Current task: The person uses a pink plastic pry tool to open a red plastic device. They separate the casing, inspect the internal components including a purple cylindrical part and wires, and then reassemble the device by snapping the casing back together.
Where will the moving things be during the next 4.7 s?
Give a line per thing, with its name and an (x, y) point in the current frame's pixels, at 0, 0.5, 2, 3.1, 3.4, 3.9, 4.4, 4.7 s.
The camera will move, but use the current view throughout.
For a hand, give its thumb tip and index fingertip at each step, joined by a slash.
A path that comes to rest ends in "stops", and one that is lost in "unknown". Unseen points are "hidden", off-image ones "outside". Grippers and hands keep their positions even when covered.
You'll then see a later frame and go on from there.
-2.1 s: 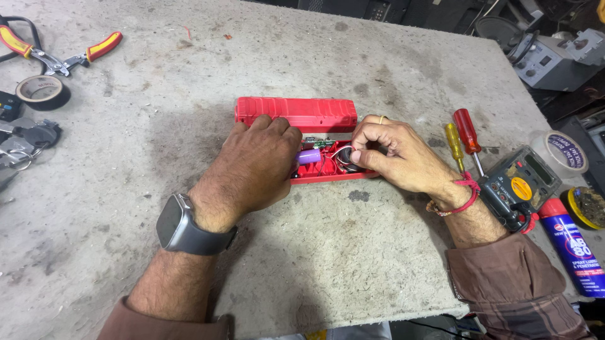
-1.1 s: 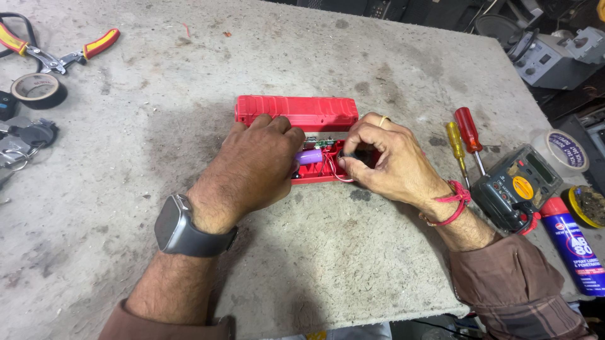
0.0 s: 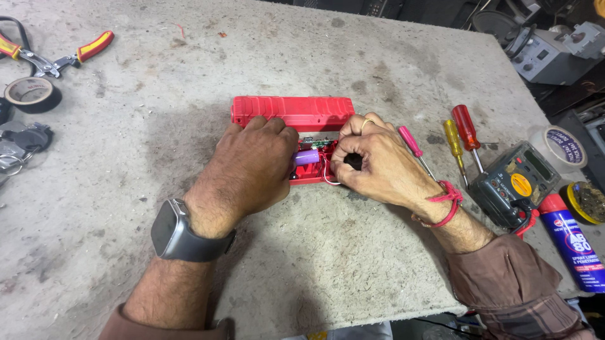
open red device casing with electronics: (313, 167) (313, 167) (313, 167) (325, 172) (323, 173) (318, 167) (323, 171) (315, 162)
left hand: (277, 166)/(283, 149) (277, 167)/(286, 151) (276, 162)/(285, 150) (329, 154)/(320, 155) (318, 150)/(312, 153) (306, 168)/(309, 156) (325, 159)/(303, 160) (304, 160)/(295, 161)
right hand: (339, 167)/(340, 165) (341, 167)/(340, 164) (347, 162)/(349, 165) (338, 170)/(335, 166) (334, 173)/(319, 169) (335, 155)/(326, 147) (327, 157)/(328, 147) (334, 178)/(336, 129)

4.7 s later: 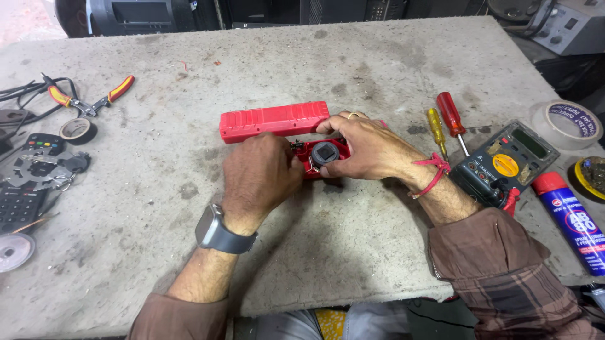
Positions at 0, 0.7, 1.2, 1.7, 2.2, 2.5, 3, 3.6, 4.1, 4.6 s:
open red device casing with electronics: (304, 162) (296, 182) (290, 183) (296, 183) (301, 186) (303, 184) (302, 185) (287, 179) stops
left hand: (293, 161)/(286, 163) (285, 175)/(286, 169) (278, 173)/(274, 172) (283, 188)/(285, 179) (289, 179)/(288, 176) (289, 183)/(290, 171) (287, 184)/(294, 172) (244, 132)/(252, 135) (246, 154)/(246, 133) (270, 178)/(269, 151)
right hand: (322, 175)/(322, 130) (324, 207)/(326, 167) (309, 173)/(305, 169) (314, 175)/(308, 169) (313, 173)/(305, 167) (314, 172)/(308, 168) (318, 172)/(314, 168) (318, 163)/(307, 155) (295, 179)/(303, 161) (302, 170)/(303, 153)

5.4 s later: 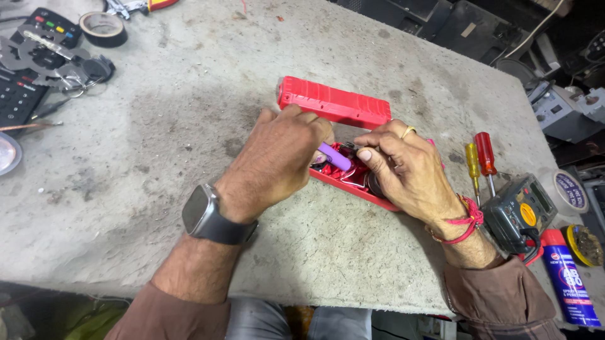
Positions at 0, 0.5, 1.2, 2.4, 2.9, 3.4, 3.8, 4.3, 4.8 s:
open red device casing with electronics: (336, 172) (320, 179) (329, 177) (332, 181) stops
purple cylindrical battery: (334, 157) (321, 159) (340, 154) (352, 153) (340, 154) (330, 146) (340, 153) (327, 157) (324, 166)
left hand: (306, 151)/(324, 143) (288, 157)/(302, 145) (318, 136)/(326, 127) (316, 174)/(331, 137) (337, 167)/(342, 145) (320, 151)/(329, 134) (321, 157)/(339, 141) (313, 160)/(324, 148) (311, 168)/(324, 155)
right hand: (361, 154)/(358, 142) (342, 174)/(342, 154) (357, 165)/(350, 152) (355, 176)/(358, 155) (347, 171)/(352, 143) (354, 167)/(363, 143) (349, 168)/(356, 153) (359, 157)/(355, 142) (355, 166)/(351, 156)

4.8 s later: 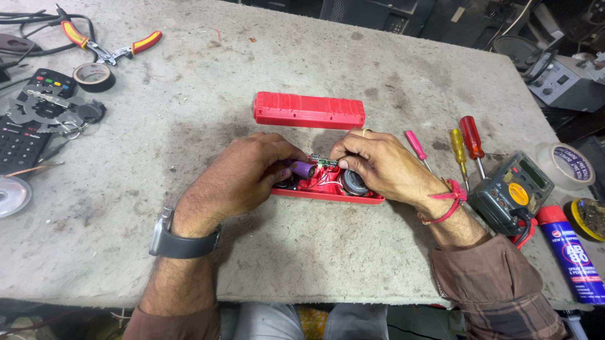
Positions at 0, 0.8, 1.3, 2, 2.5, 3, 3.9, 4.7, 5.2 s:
purple cylindrical battery: (300, 169) (300, 171) (300, 172) (299, 173) (299, 174) (301, 173) (300, 167) (301, 143) (314, 138)
left hand: (294, 173)/(304, 159) (293, 175)/(304, 161) (292, 177)/(304, 163) (293, 178)/(306, 162) (294, 180)/(306, 163) (295, 179)/(308, 160) (292, 170)/(300, 161) (295, 150)/(300, 142) (305, 144)/(309, 134)
right hand: (339, 165)/(334, 156) (340, 165)/(342, 154) (341, 166)/(342, 157) (340, 166)/(334, 158) (341, 166)/(338, 158) (343, 165)/(340, 158) (348, 161)/(345, 152) (336, 174)/(330, 167) (354, 167)/(346, 162)

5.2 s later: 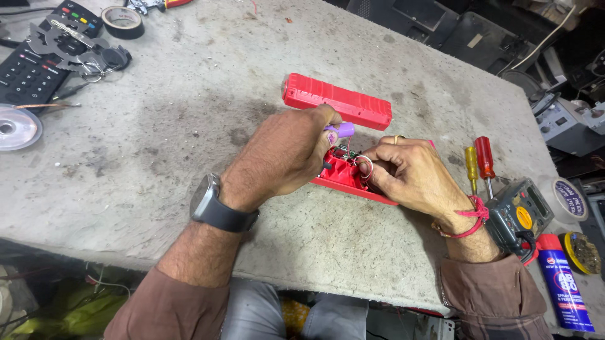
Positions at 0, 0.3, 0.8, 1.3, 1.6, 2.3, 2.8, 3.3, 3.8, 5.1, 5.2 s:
purple cylindrical battery: (339, 130) (339, 149) (339, 177) (332, 168) (327, 176) (326, 187) (326, 190) (332, 193) (333, 187) (337, 184) (332, 182)
left hand: (330, 135)/(334, 125) (335, 150)/(345, 125) (323, 187)/(341, 161) (321, 179)/(331, 158) (318, 186)/(324, 175) (317, 199)/(325, 183) (317, 203)/(325, 183) (323, 205)/(314, 197) (327, 199)/(318, 188) (332, 198)/(322, 188) (327, 196)/(322, 181)
right hand: (369, 167)/(361, 161) (368, 170)/(361, 161) (359, 174)/(357, 165) (354, 177)/(348, 170) (346, 173)/(344, 165) (353, 179)/(347, 172) (349, 175)/(355, 173) (354, 180)/(350, 170) (355, 191)/(351, 175) (349, 173)/(357, 173) (345, 176)/(356, 175)

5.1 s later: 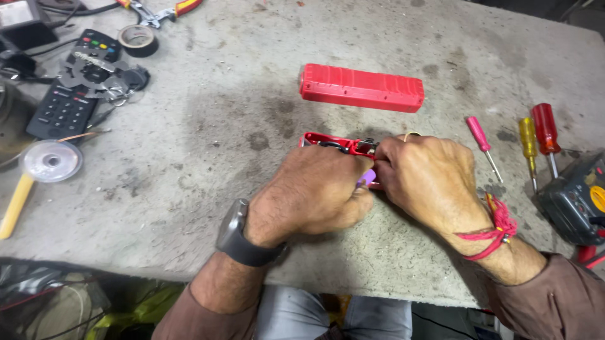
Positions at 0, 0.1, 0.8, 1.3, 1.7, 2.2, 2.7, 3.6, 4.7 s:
open red device casing with electronics: (364, 159) (363, 155) (345, 167) (348, 170) (349, 170) (358, 173) (359, 170) (359, 169) (354, 170)
purple cylindrical battery: (366, 178) (361, 176) (348, 141) (355, 161) (348, 160) stops
left hand: (362, 193)/(351, 182) (355, 191)/(351, 175) (341, 147)/(338, 139) (349, 164)/(351, 156) (338, 163)/(346, 150) (349, 169)/(358, 145) (343, 195)/(349, 129) (342, 194)/(344, 135) (329, 163)/(341, 154)
right hand: (380, 163)/(389, 161) (376, 166)/(388, 163) (374, 166)/(380, 161) (373, 167)/(378, 160) (372, 167)/(376, 161) (380, 175)/(376, 166) (387, 158)/(381, 141) (385, 154)/(388, 143) (382, 163)/(363, 150)

